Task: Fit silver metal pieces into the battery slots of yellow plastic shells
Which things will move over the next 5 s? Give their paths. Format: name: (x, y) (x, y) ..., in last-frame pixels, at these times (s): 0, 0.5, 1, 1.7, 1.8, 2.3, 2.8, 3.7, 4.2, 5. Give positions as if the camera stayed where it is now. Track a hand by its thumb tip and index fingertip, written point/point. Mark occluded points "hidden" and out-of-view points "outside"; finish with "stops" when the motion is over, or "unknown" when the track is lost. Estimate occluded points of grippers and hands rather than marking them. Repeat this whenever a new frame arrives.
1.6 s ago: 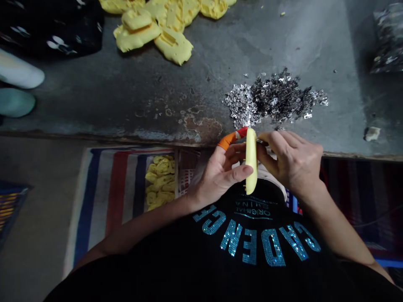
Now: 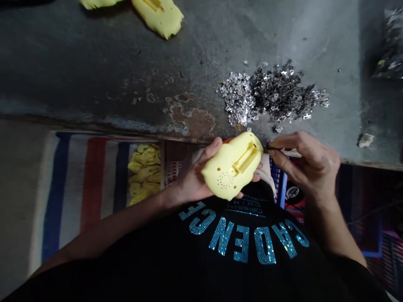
yellow plastic shell: (234, 165) (234, 175) (235, 173) (239, 178) (241, 179) (245, 182) (241, 176) (241, 178) (238, 179) (250, 181)
small silver metal piece: (267, 147) (259, 152) (261, 155) (260, 156) (260, 156) (264, 160) (261, 155) (258, 158) (262, 157) hidden
left hand: (221, 139)/(254, 155) (228, 149)/(258, 153) (227, 153)/(261, 148) (235, 163)/(253, 146) (236, 169)/(253, 146) (240, 172)/(256, 149) (230, 153)/(256, 151) (235, 160)/(252, 142) (228, 154)/(258, 147) (249, 191)/(253, 147)
right hand: (271, 149)/(267, 150) (264, 159)/(258, 158) (268, 161)/(257, 157) (263, 157)/(264, 160) (262, 157)/(264, 162) (266, 162)/(273, 170) (273, 161)/(262, 156) (270, 162)/(258, 162) (274, 158)/(261, 162) (261, 163)/(260, 152)

